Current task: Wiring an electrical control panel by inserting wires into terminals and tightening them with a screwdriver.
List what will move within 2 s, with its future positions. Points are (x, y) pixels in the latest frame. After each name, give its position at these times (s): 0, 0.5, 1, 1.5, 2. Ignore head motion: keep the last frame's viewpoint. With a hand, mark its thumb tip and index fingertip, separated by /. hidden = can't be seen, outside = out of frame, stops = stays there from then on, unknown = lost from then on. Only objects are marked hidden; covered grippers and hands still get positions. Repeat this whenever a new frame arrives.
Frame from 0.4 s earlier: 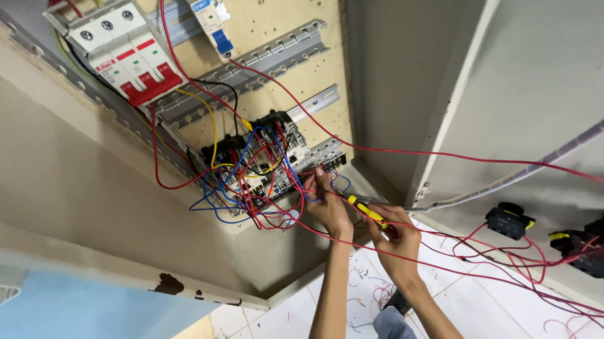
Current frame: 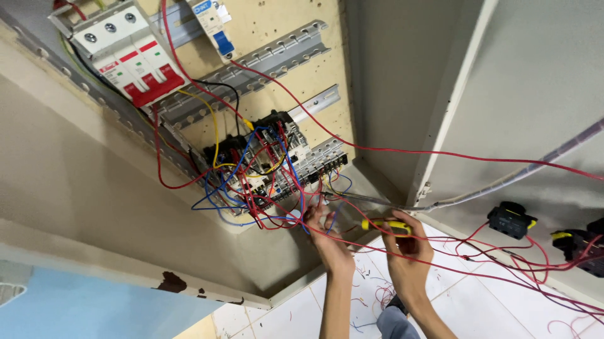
yellow and black screwdriver: (382, 226) (377, 217) (336, 210) (346, 233) (358, 262)
left hand: (317, 215)/(318, 208) (290, 203)/(309, 224) (307, 199)/(305, 195) (305, 210)/(314, 199) (315, 228)/(313, 217)
right hand: (386, 227)/(392, 215) (386, 214)/(391, 206) (320, 185)/(318, 176) (327, 184)/(326, 179) (332, 229)/(343, 239)

